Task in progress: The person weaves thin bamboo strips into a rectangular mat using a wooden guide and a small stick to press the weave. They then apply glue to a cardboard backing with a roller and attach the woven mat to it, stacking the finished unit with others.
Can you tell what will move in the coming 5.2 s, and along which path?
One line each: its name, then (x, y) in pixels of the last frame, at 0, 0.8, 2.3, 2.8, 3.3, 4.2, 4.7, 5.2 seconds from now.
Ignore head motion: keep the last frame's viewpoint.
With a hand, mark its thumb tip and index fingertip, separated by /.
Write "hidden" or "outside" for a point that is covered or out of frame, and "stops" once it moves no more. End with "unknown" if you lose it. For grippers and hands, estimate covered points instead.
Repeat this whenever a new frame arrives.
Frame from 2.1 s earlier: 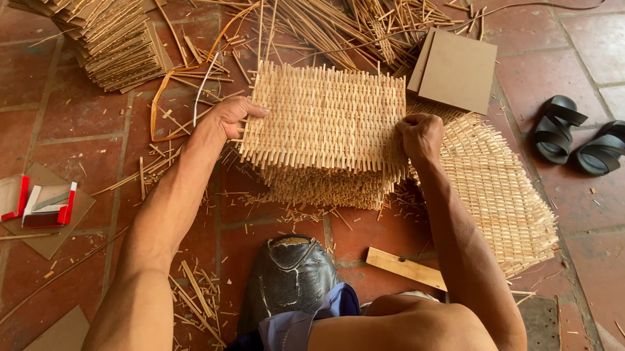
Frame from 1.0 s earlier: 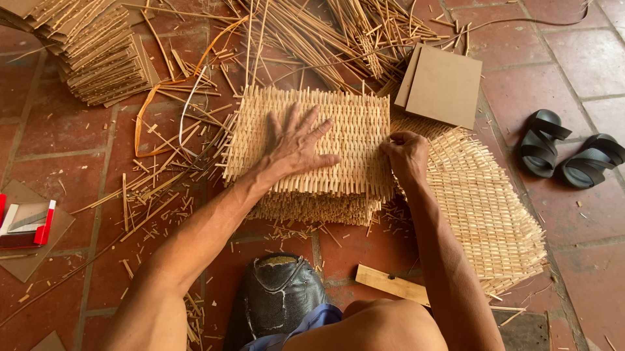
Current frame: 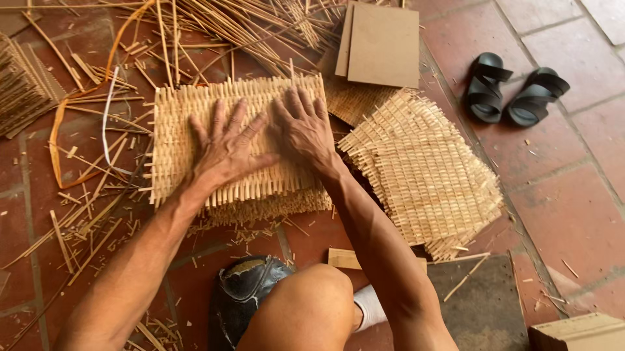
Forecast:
woven bamboo mat: (239, 139) (234, 140) (349, 238) (349, 238) (349, 238) (349, 238) (349, 238) hidden
woven bamboo mat: (428, 187) (428, 187) (428, 187) (428, 187) (428, 187) (434, 205) (436, 206) (441, 294)
left hand: (277, 162)/(264, 111) (279, 148)/(267, 102) (389, 275)/(389, 256) (361, 239)/(355, 230) (378, 214)/(373, 212) (401, 188)/(393, 179) (416, 174)/(414, 139) unknown
right hand: (271, 121)/(277, 93) (369, 84)/(371, 89) outside unknown

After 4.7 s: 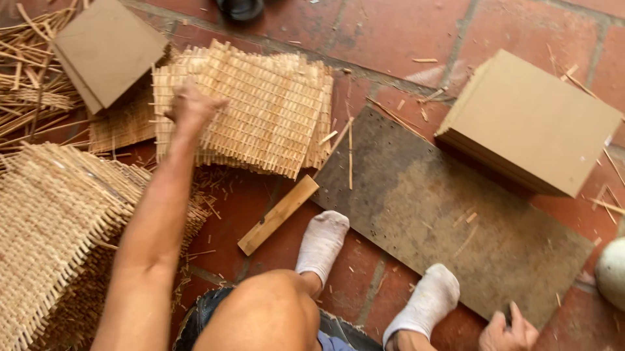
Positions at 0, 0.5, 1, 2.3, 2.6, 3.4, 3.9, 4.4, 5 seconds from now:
woven bamboo mat: (259, 109) (327, 166) (396, 222) (426, 224) stops
flat wooden guide slat: (278, 214) (278, 214) (278, 214) (280, 212) (347, 233) (414, 243) stops
small flat bamboo stick: hidden outside outside (526, 350) outside outside (529, 350) (540, 274) (524, 245)
right hand: (503, 304)/(514, 299) (478, 333)/(493, 325) outside (518, 347)/(521, 332) outside outside/(482, 345) (507, 336)/(504, 328) (523, 261)/(515, 256) (509, 230)/(503, 227)

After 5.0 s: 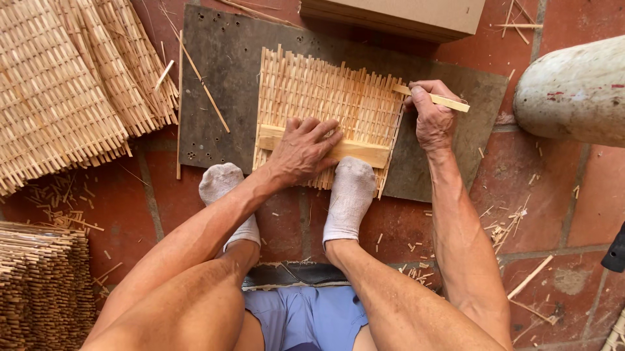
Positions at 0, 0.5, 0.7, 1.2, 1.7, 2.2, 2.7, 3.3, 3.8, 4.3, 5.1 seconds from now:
small flat bamboo stick: (432, 98) (393, 82) (395, 84) (371, 78) (370, 70) (338, 65) (310, 50) (313, 47) (357, 69) (428, 81) (384, 76)
left hand: (336, 164)/(339, 132) (339, 163)/(342, 130) (340, 163)/(343, 130) (342, 160)/(346, 128) (344, 156)/(347, 125) (343, 158)/(347, 125) (331, 159)/(335, 118) (331, 157)/(336, 117) (330, 160)/(333, 122) (332, 161)/(329, 124) (335, 158)/(338, 127)
right hand: (417, 87)/(411, 86) (378, 73)/(374, 71) (381, 75)/(377, 72) (359, 68)/(355, 64) (355, 60)/(350, 57) (327, 59)/(323, 56) (298, 45)/(295, 42) (307, 42)/(302, 42) (346, 61)/(341, 60) (413, 65)/(407, 68) (366, 70)/(362, 70)

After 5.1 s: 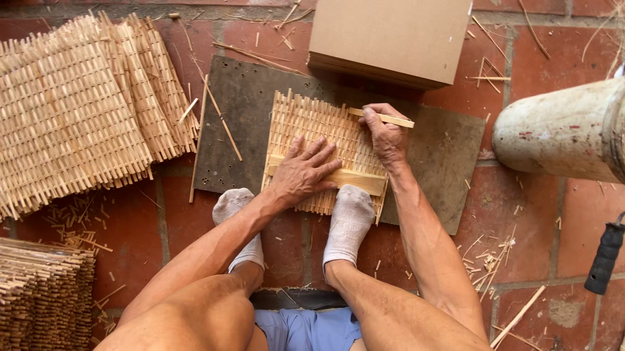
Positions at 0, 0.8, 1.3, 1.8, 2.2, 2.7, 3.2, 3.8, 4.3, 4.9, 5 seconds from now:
small flat bamboo stick: (381, 117) (366, 107) (348, 100) (343, 101) (434, 194) (399, 220) (408, 216) (398, 216) (383, 216) (373, 211) (372, 208)
right hand: (365, 111)/(361, 112) (350, 101)/(346, 103) (334, 94)/(329, 98) (327, 96)/(324, 97) (406, 186)/(407, 187) (381, 217)/(382, 218) (387, 210)/(387, 211) (381, 215)/(380, 217) (366, 215)/(366, 216) (353, 212)/(354, 212) (353, 209)/(354, 211)

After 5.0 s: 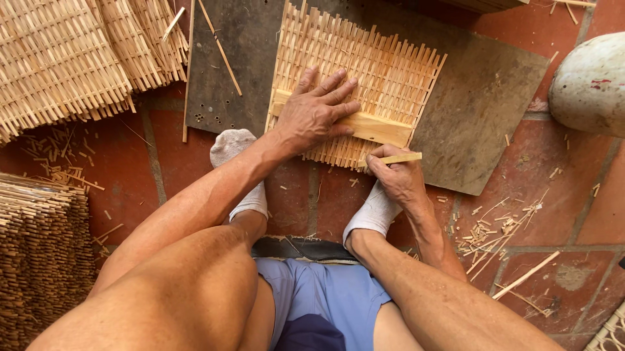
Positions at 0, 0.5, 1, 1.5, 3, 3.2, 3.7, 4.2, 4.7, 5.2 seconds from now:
flat wooden guide slat: (343, 118) (343, 118) (344, 119) (345, 115) (353, 118) (354, 117) (353, 117) (354, 118) (354, 115) (360, 119)
small flat bamboo stick: (393, 159) (396, 161) (383, 153) (381, 150) (364, 141) (352, 141) (347, 140) (342, 142) (342, 141) (325, 142)
left hand: (353, 132)/(357, 105) (354, 130)/(358, 102) (353, 129)/(357, 103) (350, 122)/(359, 101) (353, 122)/(360, 104) (351, 120)/(354, 110) (348, 112)/(343, 111) (343, 111)/(342, 108) (340, 108)/(341, 102) (351, 106)/(357, 96)
right hand: (370, 159)/(371, 160) (371, 156)/(369, 160) (362, 145)/(359, 147) (358, 144)/(356, 149) (335, 138)/(335, 141) (326, 142)/(328, 145) (325, 137)/(326, 139) (319, 142)/(323, 143) (317, 138)/(319, 140) (305, 144)/(310, 145)

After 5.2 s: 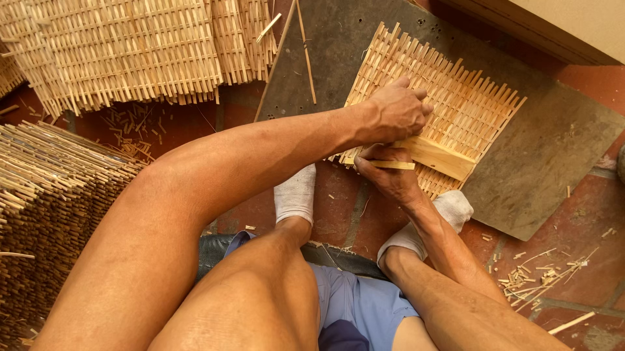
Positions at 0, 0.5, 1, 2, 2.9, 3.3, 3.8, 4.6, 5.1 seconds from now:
small flat bamboo stick: (379, 163) (380, 161) (396, 175) (353, 144) (440, 110) (400, 22) (432, 7) (426, 15) (586, 186)
left hand: (409, 131)/(416, 122) (407, 133)/(409, 123) (403, 132)/(406, 129) (415, 127)/(406, 120) (406, 132)/(402, 119) (401, 117)/(396, 117) (411, 115)/(402, 116) (405, 119)/(396, 122) (401, 138)/(400, 132)
right hand: (360, 161)/(363, 163) (359, 154)/(359, 159) (377, 169)/(379, 170) (347, 148)/(359, 147) (431, 119)/(434, 121) (397, 49)/(400, 54) (403, 41)/(404, 43) (406, 39)/(396, 25) (590, 164)/(542, 159)

